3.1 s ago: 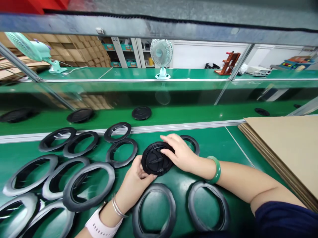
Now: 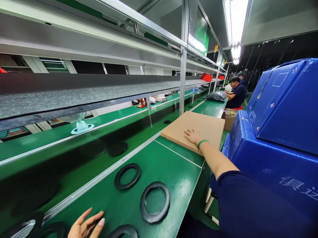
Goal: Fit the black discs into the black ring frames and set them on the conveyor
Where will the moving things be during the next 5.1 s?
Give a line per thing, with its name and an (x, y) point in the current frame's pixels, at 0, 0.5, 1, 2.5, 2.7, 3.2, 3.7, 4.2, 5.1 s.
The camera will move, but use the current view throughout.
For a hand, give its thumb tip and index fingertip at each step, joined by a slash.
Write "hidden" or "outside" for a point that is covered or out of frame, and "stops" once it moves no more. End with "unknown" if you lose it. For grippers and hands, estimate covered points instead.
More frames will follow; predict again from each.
right hand: (184, 135)/(184, 131) (184, 135)/(184, 131) (180, 138)/(183, 138) (175, 144)/(176, 142) (174, 145)/(176, 142) (175, 139)/(178, 138) stops

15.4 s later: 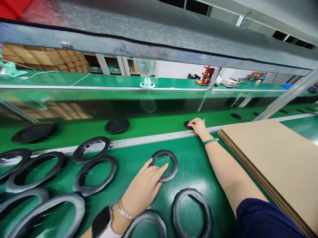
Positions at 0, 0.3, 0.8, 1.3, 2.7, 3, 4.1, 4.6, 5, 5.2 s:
black ring frame: (163, 165) (146, 157) (149, 158) (147, 157) (150, 159) (148, 156) (153, 159) (172, 121) (169, 120) (170, 120)
black disc: (189, 125) (187, 126) (159, 140) (149, 152) (150, 158) (148, 156) (152, 159) (172, 120) stops
black ring frame: (145, 229) (145, 229) (145, 229) (145, 229) (145, 229) (145, 229) (145, 229) (146, 189) (147, 165) (148, 157)
left hand: (160, 180)/(168, 166) (143, 162)/(145, 153) (152, 170)/(145, 160) (152, 170)/(143, 159) (154, 170)/(144, 160) (153, 169)/(142, 159) (146, 161)/(143, 158) (166, 200)/(160, 195) unknown
right hand: (190, 124)/(189, 123) (187, 125)/(187, 124) (162, 135)/(162, 135) (151, 155)/(152, 155) (150, 157)/(146, 152) (149, 155)/(146, 149) (147, 165)/(148, 153) (166, 131)/(166, 122) stops

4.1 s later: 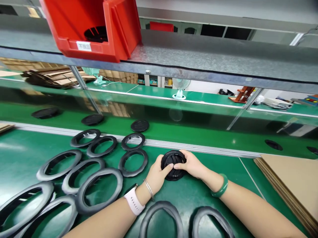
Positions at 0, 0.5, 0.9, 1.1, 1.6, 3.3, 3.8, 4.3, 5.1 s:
black ring frame: (174, 165) (198, 133) (200, 131) (199, 131) (196, 131) (187, 130) stops
black disc: (174, 165) (198, 132) (200, 131) (199, 131) (196, 131) (187, 129) stops
black ring frame: (162, 224) (168, 188) (171, 168) (173, 161) (174, 161) hidden hidden hidden (169, 156)
black disc: (273, 145) (273, 145) (273, 145) (273, 145) (273, 145) (270, 141) (243, 138) (218, 134) (190, 134)
left hand: (172, 164)/(168, 160) (188, 209)/(182, 201) unknown
right hand: (173, 168)/(173, 157) (191, 141)/(193, 133) (192, 139)/(193, 134) (193, 140)/(194, 134) (193, 143)/(193, 134) (240, 128)/(246, 127) unknown

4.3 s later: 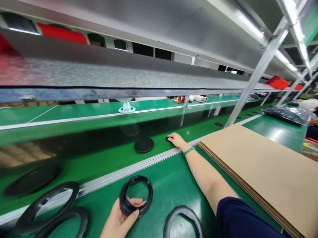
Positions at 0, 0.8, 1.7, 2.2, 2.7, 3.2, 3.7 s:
black disc: (170, 138) (144, 151) (122, 189) (123, 190) (124, 189) (123, 190) (123, 196)
right hand: (170, 138)/(168, 136) (149, 151)/(149, 151) (125, 192)/(124, 193) (124, 193)/(126, 193) (124, 193)/(119, 188) (124, 188)/(120, 181) (127, 183)/(132, 179)

